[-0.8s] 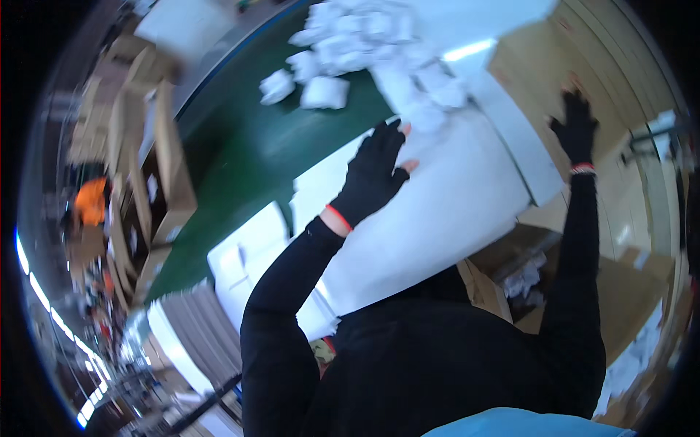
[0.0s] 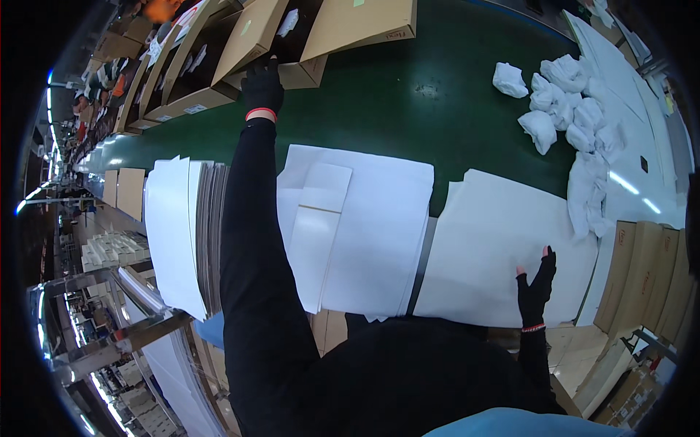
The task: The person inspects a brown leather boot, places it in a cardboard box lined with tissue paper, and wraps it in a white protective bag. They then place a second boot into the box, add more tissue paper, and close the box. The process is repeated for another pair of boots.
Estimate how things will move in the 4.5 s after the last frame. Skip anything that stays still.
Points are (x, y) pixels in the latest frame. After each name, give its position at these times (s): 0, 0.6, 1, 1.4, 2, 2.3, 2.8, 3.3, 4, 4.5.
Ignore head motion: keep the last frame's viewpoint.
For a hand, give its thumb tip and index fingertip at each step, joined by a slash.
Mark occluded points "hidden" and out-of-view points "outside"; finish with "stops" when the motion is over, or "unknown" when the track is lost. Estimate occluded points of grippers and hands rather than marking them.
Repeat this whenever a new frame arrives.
brown leather boot: (297, 31) (297, 31) (297, 31) (328, 39) hidden outside (164, 395) (185, 429) (184, 433) (180, 432)
open cardboard shoebox: (293, 46) (302, 61) stops
left hand: (274, 83)/(272, 58) (322, 78)/(318, 70) (335, 33)/(316, 42) (308, 37)/(304, 42) (200, 128)/(225, 110) (228, 184)/(263, 171) (257, 208)/(297, 177) (240, 178)/(231, 180) (248, 165)/(234, 175) (249, 173)/(235, 175)
right hand: (522, 268)/(549, 247) (503, 273)/(532, 251) (503, 271)/(533, 250) (504, 271)/(532, 250) (499, 245)/(524, 224) (422, 210)/(429, 131) (392, 227)/(404, 154) (373, 249)/(455, 186) (361, 274)/(441, 220) (358, 279)/(427, 222)

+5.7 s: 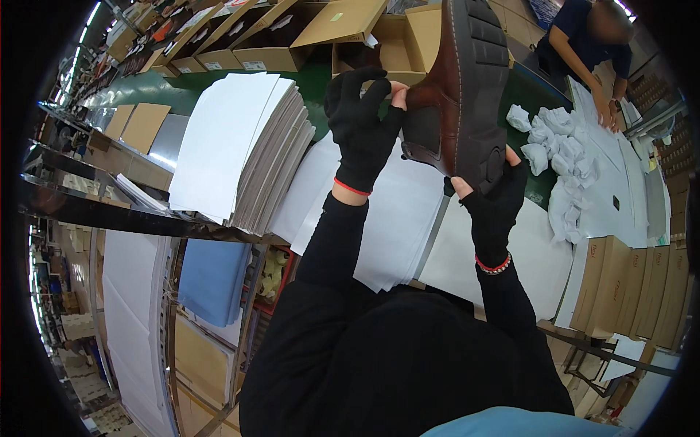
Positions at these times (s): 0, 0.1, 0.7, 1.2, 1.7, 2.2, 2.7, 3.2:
brown leather boot: (459, 104) (459, 106) (484, 127) (540, 175) (542, 188) (541, 188) (537, 189) (538, 199)
left hand: (403, 93)/(399, 89) (399, 94)/(395, 90) (425, 114)/(422, 109) (529, 134)/(524, 131) (534, 154)/(530, 151) (526, 158)/(522, 153) (524, 150)/(518, 147) (494, 98)/(489, 86)
right hand: (451, 180)/(502, 147) (458, 181)/(503, 147) (478, 210)/(522, 174) (545, 209)/(537, 197) (540, 221)/(541, 213) (536, 220)/(543, 214) (535, 222)/(538, 213) (542, 240)/(542, 224)

